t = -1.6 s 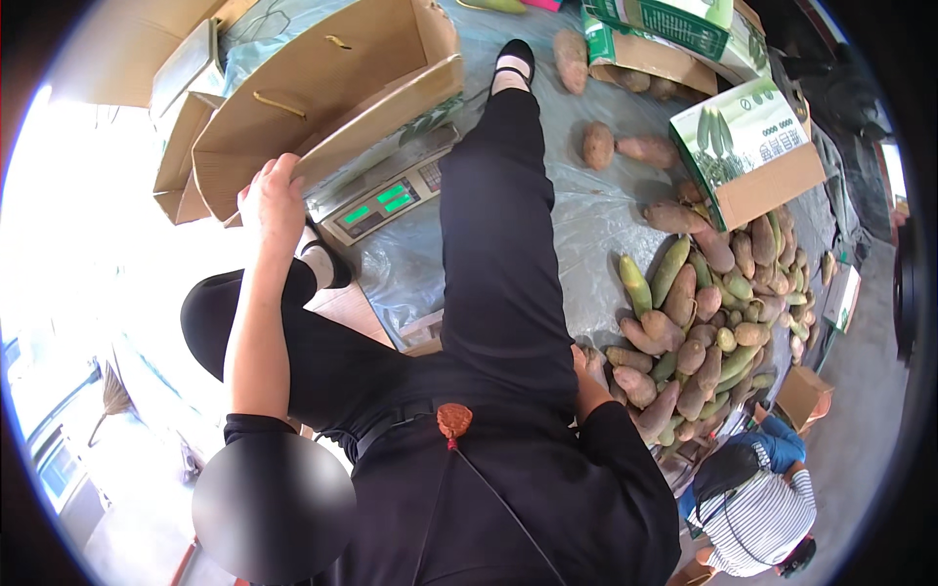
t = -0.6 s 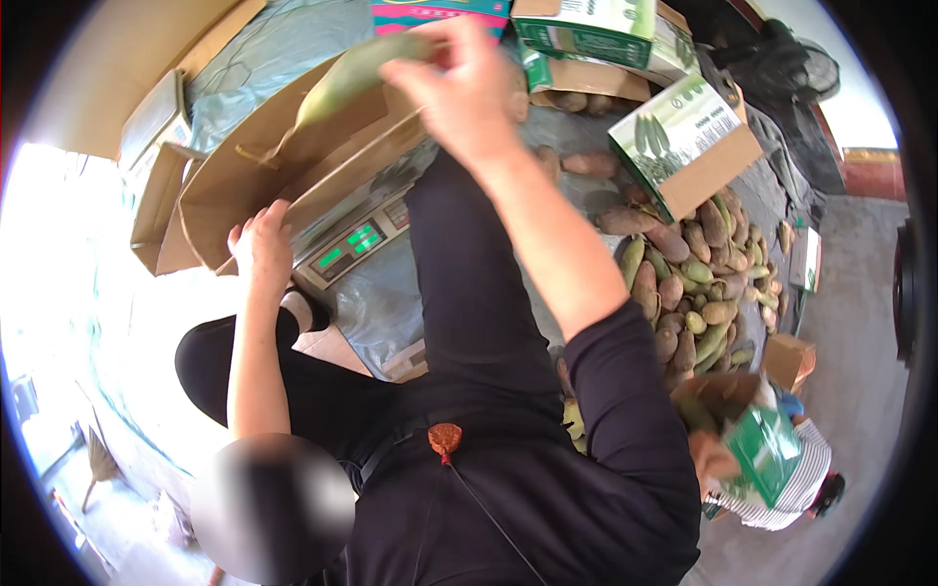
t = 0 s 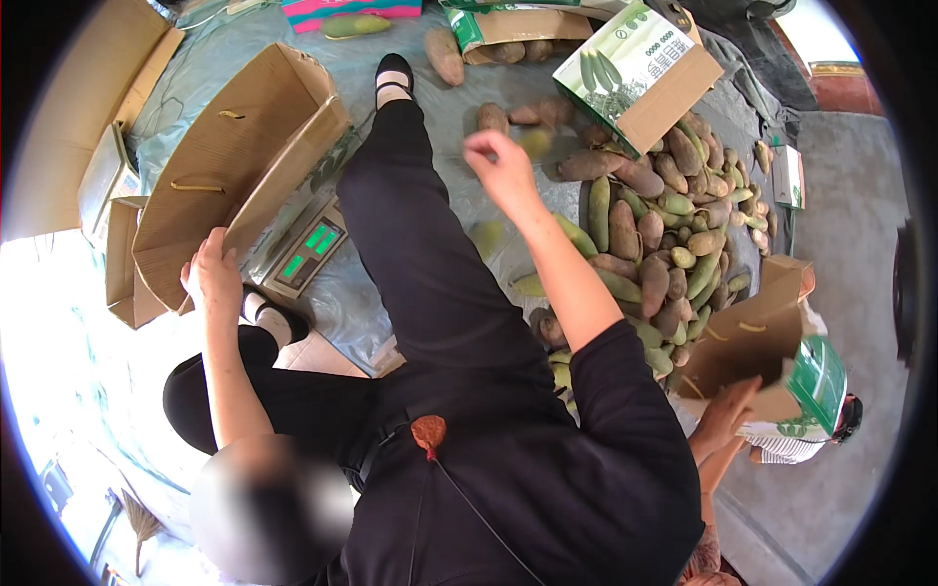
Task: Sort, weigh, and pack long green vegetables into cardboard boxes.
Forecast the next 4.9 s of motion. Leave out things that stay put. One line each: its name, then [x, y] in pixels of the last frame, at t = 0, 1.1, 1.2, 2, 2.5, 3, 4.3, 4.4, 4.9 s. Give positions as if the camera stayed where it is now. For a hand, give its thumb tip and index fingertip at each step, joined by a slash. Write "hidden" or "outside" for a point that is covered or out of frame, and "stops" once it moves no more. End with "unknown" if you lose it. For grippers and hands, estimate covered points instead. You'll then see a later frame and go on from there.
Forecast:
long dark green radish: [616, 284] [614, 286] [617, 287] [486, 31] [193, 189] hidden [252, 197] stops
light green radish: hidden hidden hidden hidden hidden hidden [562, 273] [560, 273] [548, 205]
left hand: [229, 254]/[224, 232] [223, 259]/[218, 238] [226, 257]/[221, 237] [236, 256]/[238, 237] [233, 257]/[237, 236] [231, 253]/[227, 232] [233, 260]/[233, 239] [234, 263]/[237, 241] [242, 268]/[246, 243]
right hand: [466, 154]/[468, 148] [572, 264]/[570, 258] [580, 267]/[578, 261] [512, 50]/outside [204, 205]/[185, 177] [425, 124]/[425, 104] [528, 294]/[525, 290] [530, 294]/[528, 290] [547, 209]/[562, 183]

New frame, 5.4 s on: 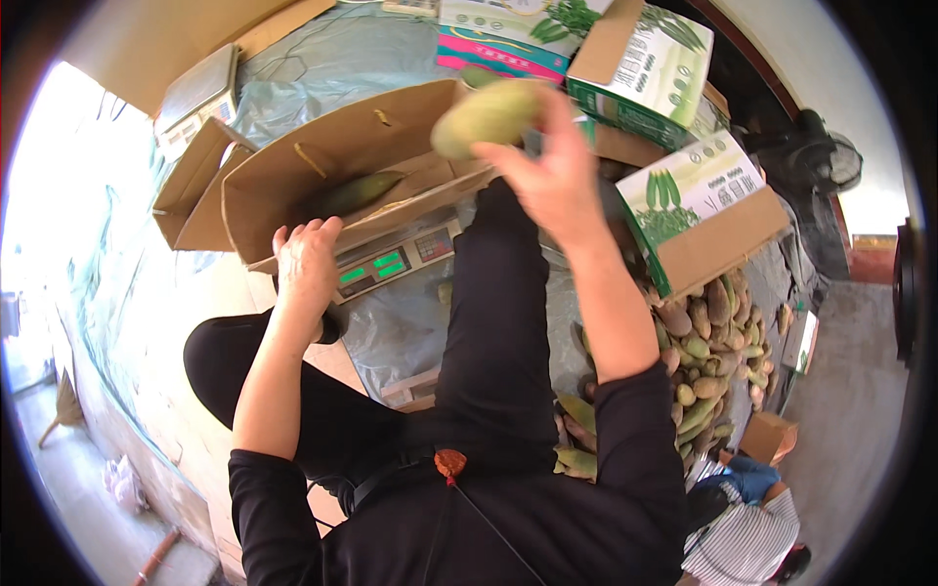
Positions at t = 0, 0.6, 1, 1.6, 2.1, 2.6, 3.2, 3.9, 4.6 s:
light green radish: [488, 119] [407, 160] stops
tapered green radish: [594, 417] [594, 417] [594, 417] [591, 416] [571, 356] [508, 151] [321, 188] [384, 181] [384, 181]
left hand: [320, 248]/[334, 235] [322, 233]/[332, 207] [565, 520]/[567, 518] [570, 519]/[594, 516] [572, 575]/[632, 548] [411, 355]/[422, 308] unknown
right hand: [485, 149]/[510, 93] [550, 235]/[557, 222] [521, 377]/[523, 372] [578, 414]/[584, 400] [576, 380]/[592, 359] [537, 185]/[548, 128] [366, 171]/[341, 162] [505, 148]/[509, 120] [503, 297]/[497, 278]

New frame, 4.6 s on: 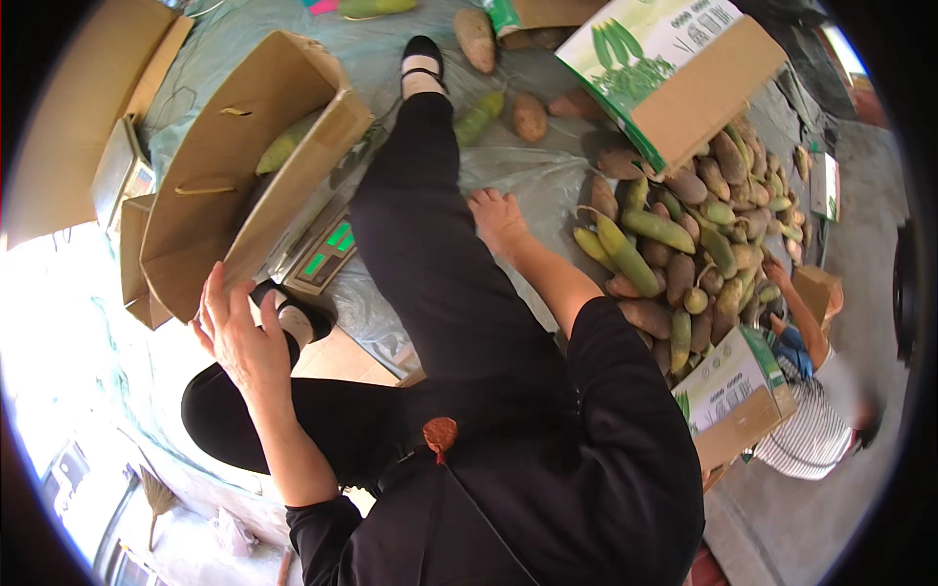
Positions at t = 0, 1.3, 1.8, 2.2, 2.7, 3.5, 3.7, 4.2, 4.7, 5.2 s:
thick green radish: hidden [504, 59] [232, 183] [307, 148] stops
left hand: [266, 299]/[248, 288] [304, 300]/[282, 291] [298, 301]/[280, 294] [288, 298]/[271, 293] [278, 295]/[264, 288] [277, 285]/[259, 278] [282, 292]/[261, 288] [290, 301]/[270, 293] [300, 300]/[276, 293] [292, 296]/[272, 292]
right hand: [483, 220]/[469, 202] [508, 119]/[518, 61] [252, 178]/[203, 144] [462, 142]/[463, 120] [528, 276]/[528, 268] [530, 279]/[531, 266] [536, 278]/[539, 266] [514, 245]/[515, 234] [537, 222]/[539, 213] [317, 123]/[328, 34]

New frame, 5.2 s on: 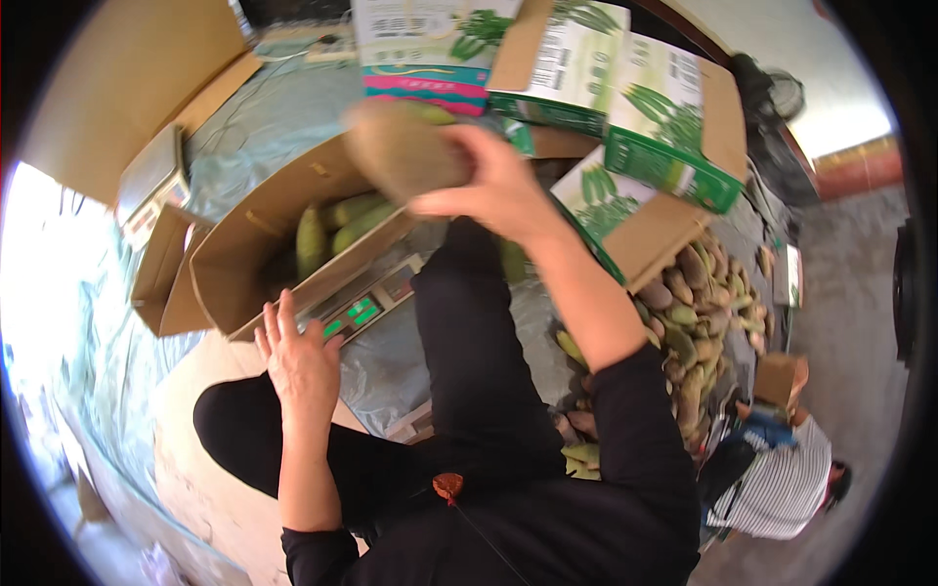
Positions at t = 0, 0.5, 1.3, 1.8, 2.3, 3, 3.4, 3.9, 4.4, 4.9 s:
brownish radish: [406, 151] [280, 271] stops
yellow-green radish: hidden hidden hidden [558, 349] [535, 360] [561, 332] [550, 176] [357, 220] stops
right hand: [424, 208]/[434, 145] [310, 235]/[316, 182] [537, 358]/[537, 355] [536, 363]/[534, 356] [553, 368]/[556, 361] [544, 343]/[560, 330] [528, 213]/[557, 157] [370, 202]/[367, 152] [527, 330]/[529, 316] [529, 343]/[533, 330]

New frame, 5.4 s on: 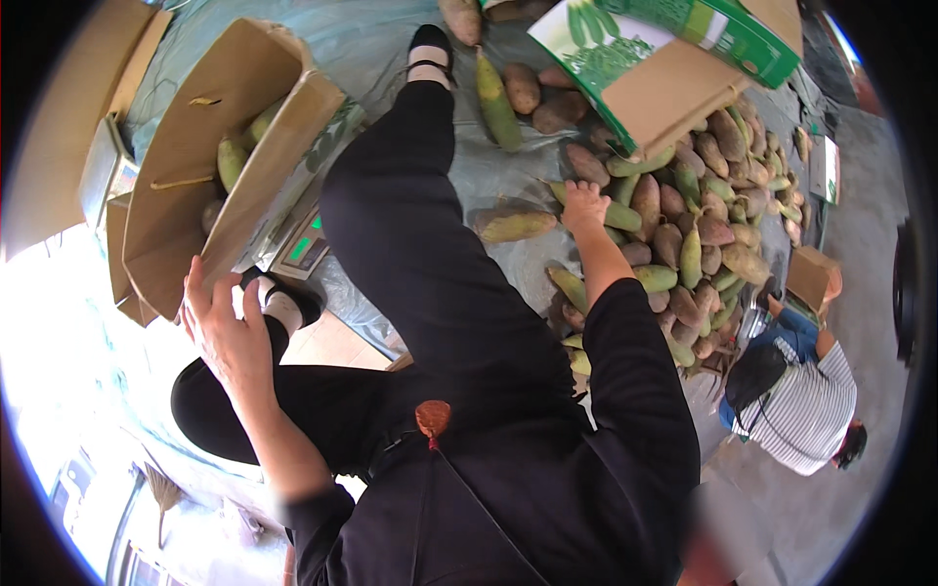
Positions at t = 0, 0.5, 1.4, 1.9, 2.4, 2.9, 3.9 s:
long curved green radish with root tail: [598, 208] [591, 205] outside [259, 114] stops
left hand: [248, 285]/[233, 280] [265, 285]/[247, 280] [269, 282]/[250, 281] [265, 284]/[246, 277] [249, 285]/[233, 276] [238, 277]/[225, 268] [219, 284]/[204, 274]
right hand: [572, 204]/[570, 189] [574, 211]/[571, 193] [187, 111]/[128, 43] [262, 121]/[231, 82] [528, 244]/[531, 234] [535, 278]/[536, 267] [622, 297]/[618, 282]

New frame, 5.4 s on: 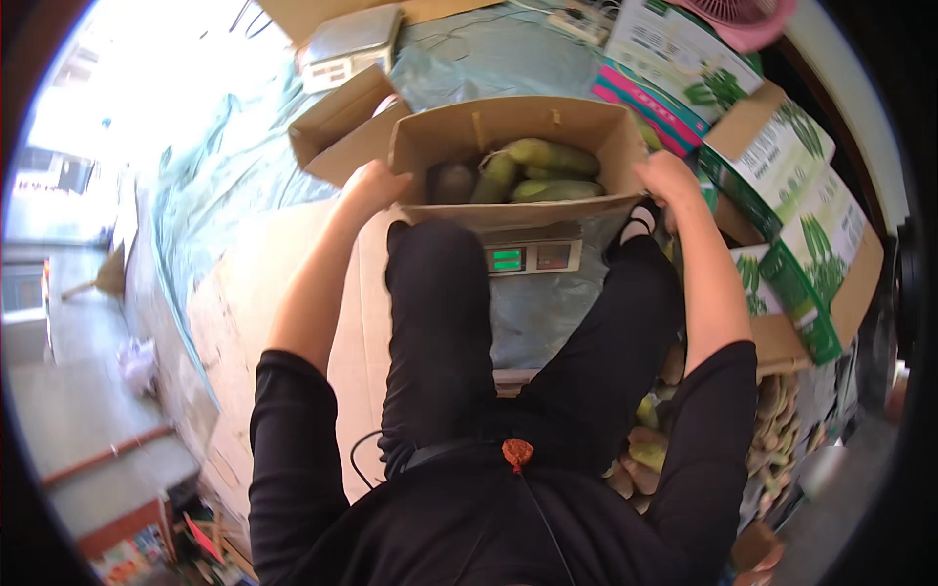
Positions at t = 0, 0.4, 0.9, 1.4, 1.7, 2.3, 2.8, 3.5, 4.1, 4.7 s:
open cardboard box with yellow handles: [516, 161] [472, 166] [298, 282] [324, 384] [328, 394] [328, 394] [328, 394] hidden hidden hidden
green and white printed cardboard box: [821, 264] [821, 264] [821, 264] [821, 264] [821, 264] [821, 264] [821, 264] [830, 271] [833, 274] [553, 105]
left hand: [415, 175]/[394, 192] [366, 192]/[362, 199] [254, 340]/[253, 342] [291, 430]/[289, 432] [297, 346]/[285, 336] [385, 310]/[382, 299] [352, 322]/[352, 314] [326, 244]/[330, 233] [535, 233]/[551, 217] [500, 216]/[518, 198]
right hand: [642, 168]/[653, 178] [610, 132]/[622, 142] [384, 222]/[391, 217] [367, 349]/[374, 341] [316, 312]/[327, 304] [702, 319]/[692, 321] [761, 334]/[759, 331] [845, 324]/[842, 330] [851, 298]/[850, 292] [612, 210]/[620, 202]

